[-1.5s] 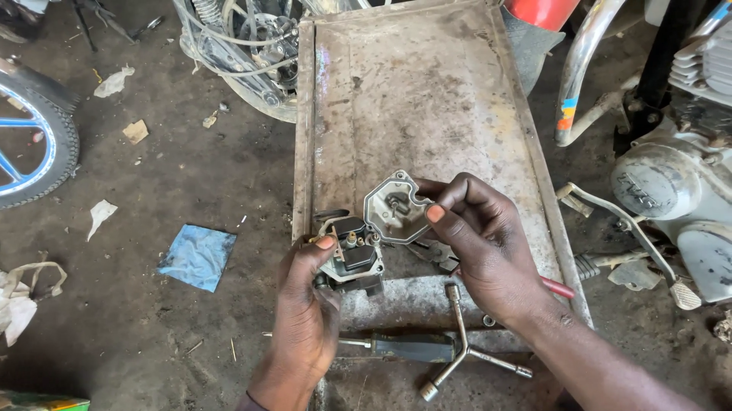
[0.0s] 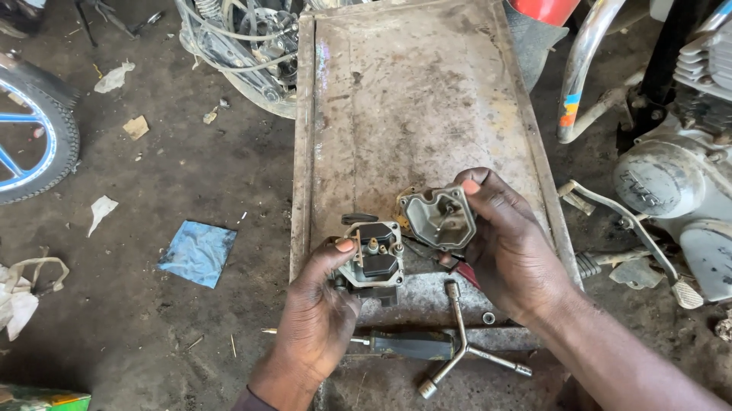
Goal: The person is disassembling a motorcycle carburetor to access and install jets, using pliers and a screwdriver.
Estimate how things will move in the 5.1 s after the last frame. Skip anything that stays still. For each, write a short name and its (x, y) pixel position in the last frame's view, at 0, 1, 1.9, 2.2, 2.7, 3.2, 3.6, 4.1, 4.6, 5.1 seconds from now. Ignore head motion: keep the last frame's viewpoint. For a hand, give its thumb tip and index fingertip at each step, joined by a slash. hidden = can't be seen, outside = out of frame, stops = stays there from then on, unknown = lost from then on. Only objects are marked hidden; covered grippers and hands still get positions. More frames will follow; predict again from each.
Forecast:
carburetor body with black float: (371, 258) (379, 260) (384, 271) (377, 284) (376, 297) (377, 292) (375, 295) (378, 291) (382, 275) (380, 287)
silver carburetor float bowl: (438, 218) (440, 216) (418, 204) (399, 236) (391, 258) (388, 247) (395, 246) (394, 243) (403, 231) (396, 245)
left hand: (351, 251)/(346, 241) (357, 247)/(358, 240) (368, 251)/(374, 242) (368, 254)/(373, 242) (366, 254)/(376, 240) (369, 249)/(376, 236) (371, 254)/(383, 235) (368, 248)/(381, 229) (361, 238)/(377, 228) (362, 240)/(381, 230)
right hand: (463, 184)/(465, 189) (466, 202)/(440, 176) (432, 218)/(431, 168) (414, 252)/(399, 202) (422, 266)/(385, 220) (425, 253)/(394, 196) (391, 290)/(395, 201) (389, 286)/(393, 201) (407, 262)/(407, 183) (393, 279)/(395, 200)

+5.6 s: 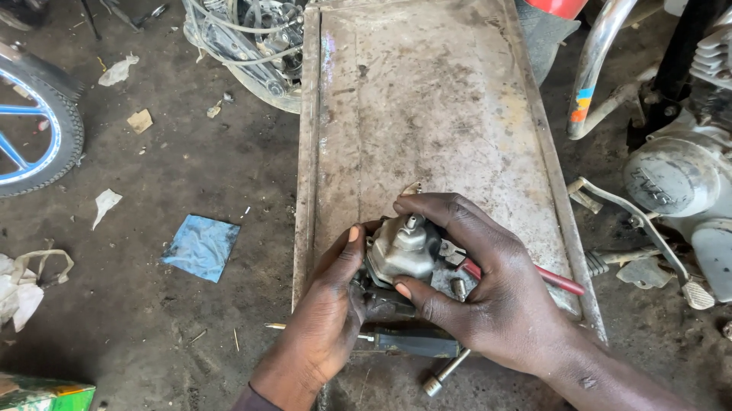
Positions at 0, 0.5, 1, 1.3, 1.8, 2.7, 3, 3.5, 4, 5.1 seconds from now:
carburetor body with black float: (384, 291) (384, 291) (382, 288) (379, 279) (385, 278) (382, 271) (380, 281) (374, 285) (364, 231) (341, 236)
silver carburetor float bowl: (401, 250) (401, 250) (396, 248) (385, 243) (381, 239) (387, 255) (384, 267) (377, 275) (334, 225) (307, 230)
left hand: (358, 229)/(390, 224) (356, 226)/(394, 226) (360, 228)/(388, 227) (361, 236)/(380, 221) (367, 242)/(377, 219) (395, 287)/(390, 223) (397, 303)/(387, 242) (398, 307)/(385, 219) (345, 245)/(335, 203) (312, 223)/(303, 212)
right hand: (395, 285)/(398, 204) (392, 285)/(400, 209) (396, 283)/(395, 209) (389, 301)/(397, 203) (378, 312)/(397, 208) (382, 321)/(389, 221) (387, 328)/(380, 224) (383, 341)/(379, 232) (414, 276)/(413, 213) (395, 246)/(398, 244)

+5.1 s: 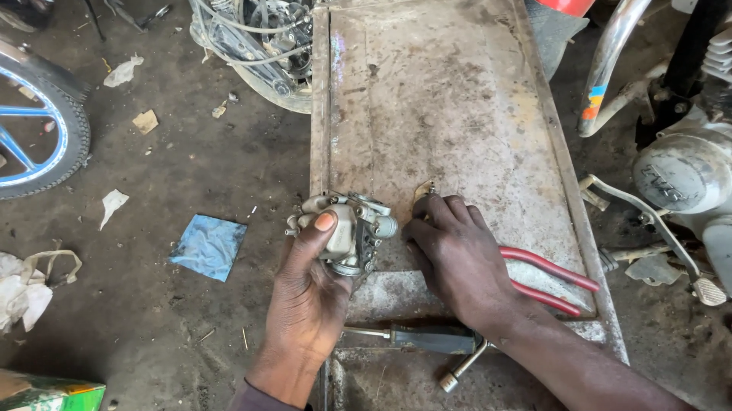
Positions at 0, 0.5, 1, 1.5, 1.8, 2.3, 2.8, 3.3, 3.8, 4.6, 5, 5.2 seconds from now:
carburetor body with black float: (357, 234) (377, 245) (391, 253) (388, 252) (376, 249) (367, 254) (365, 252) (382, 250) (361, 232) (319, 227) (374, 252) (374, 251)
silver carburetor float bowl: (324, 228) (352, 229) (377, 237) (375, 235) (379, 237) (385, 243) (383, 238) (378, 235) (329, 219) (288, 218) (349, 239) (351, 240)
black and yellow screwdriver: (398, 336) (398, 336) (398, 336) (398, 336) (398, 336) (398, 336) (398, 336) (398, 336) (396, 334) (455, 240) (538, 188) (560, 181)
small metal screw: hidden (417, 228) (412, 238) (413, 239) (417, 242) (422, 247) (422, 247) (418, 240) hidden hidden hidden hidden
left hand: (329, 221)/(318, 211) (378, 234)/(361, 206) (407, 252)/(380, 213) (404, 248)/(375, 211) (412, 258)/(372, 204) (420, 269)/(356, 196) (414, 263)/(354, 198) (407, 256)/(372, 206) (348, 225)/(321, 191) (305, 206)/(287, 192) (384, 244)/(358, 230) (379, 237)/(362, 206)
right hand: (409, 244)/(411, 242) (421, 224)/(412, 214) (418, 239)/(411, 237) (420, 245)/(408, 236) (425, 246)/(414, 239) (426, 257)/(420, 253) (431, 250)/(416, 241) (428, 252)/(416, 235) (411, 362)/(410, 326) (489, 213)/(493, 195) (634, 121)/(618, 157) (693, 125)/(650, 147)

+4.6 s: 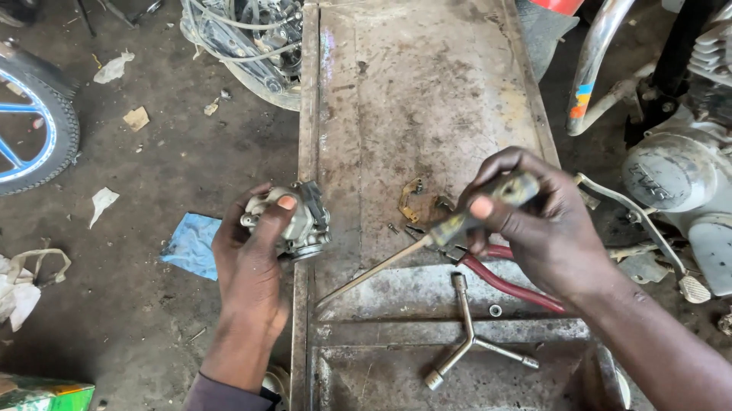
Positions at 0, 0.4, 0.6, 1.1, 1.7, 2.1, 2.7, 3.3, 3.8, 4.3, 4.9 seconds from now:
carburetor body with black float: (304, 224) (359, 249) (358, 248) (363, 247) (377, 246) (383, 253) (378, 251) (381, 251) stops
silver carburetor float bowl: (272, 215) (334, 235) (335, 236) (338, 234) (358, 241) (363, 246) (356, 243) (362, 247) stops
black and yellow screwdriver: (437, 236) (520, 184) (541, 176) (549, 172) (622, 200) (667, 219) (616, 192) hidden hidden hidden hidden
left hand: (290, 202)/(272, 188) (369, 240)/(344, 226) (363, 233)/(347, 202) (371, 234)/(373, 217) (392, 243)/(390, 224) (399, 247)/(397, 228) (391, 244)/(391, 223) (396, 246)/(394, 227) stops
right hand: (472, 209)/(477, 191) (615, 117)/(599, 154) (669, 120)/(630, 143) (687, 133)/(649, 120) (707, 207)/outside (556, 217)/outside (491, 208)/(599, 70) (530, 232)/(610, 75) (662, 247)/(610, 78) (661, 286)/(591, 113) outside/(587, 74)

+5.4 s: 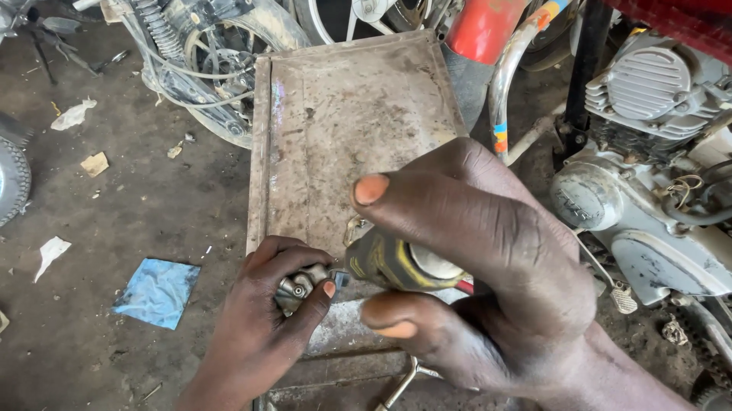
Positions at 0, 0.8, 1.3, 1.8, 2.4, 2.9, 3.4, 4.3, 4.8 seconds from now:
carburetor body with black float: (321, 287) (320, 285) (321, 285) (320, 284) (321, 285) (319, 285) (316, 283) (316, 283) (300, 291)
black and yellow screwdriver: (389, 259) (375, 249) (382, 234) (383, 218) (384, 213) (376, 199) (371, 213) (374, 240) (363, 236)
left hand: (333, 282)/(333, 265) (332, 280)/(333, 265) (332, 282)/(334, 264) (333, 280)/(331, 263) (334, 280)/(333, 263) (331, 281)/(329, 263) (330, 279)/(329, 263) (329, 280)/(329, 263) (330, 280)/(335, 243)
right hand: (380, 312)/(384, 188) (371, 293)/(377, 177) outside/(395, 346) unknown

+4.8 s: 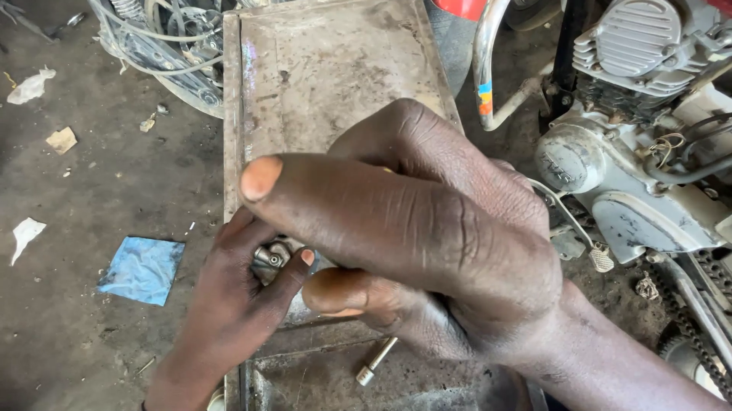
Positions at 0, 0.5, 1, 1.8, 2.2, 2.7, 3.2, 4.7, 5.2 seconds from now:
carburetor body with black float: (279, 263) (286, 260) (287, 259) (295, 255) (296, 255) (296, 255) (296, 255) (269, 268) (273, 269)
black and yellow screwdriver: (346, 206) (335, 203) (334, 195) (357, 175) (356, 172) (345, 173) (328, 191) (331, 209) (309, 200)
left hand: (310, 250)/(314, 213) (306, 254)/(308, 231) stops
right hand: (345, 230)/(344, 196) (346, 235)/(345, 201) (343, 246)/(341, 212) (341, 253)/(341, 221) (341, 257)/(340, 225) (339, 262)/(337, 231) (343, 268)/(342, 237) (352, 311)/(350, 284) (353, 340)/(351, 314)

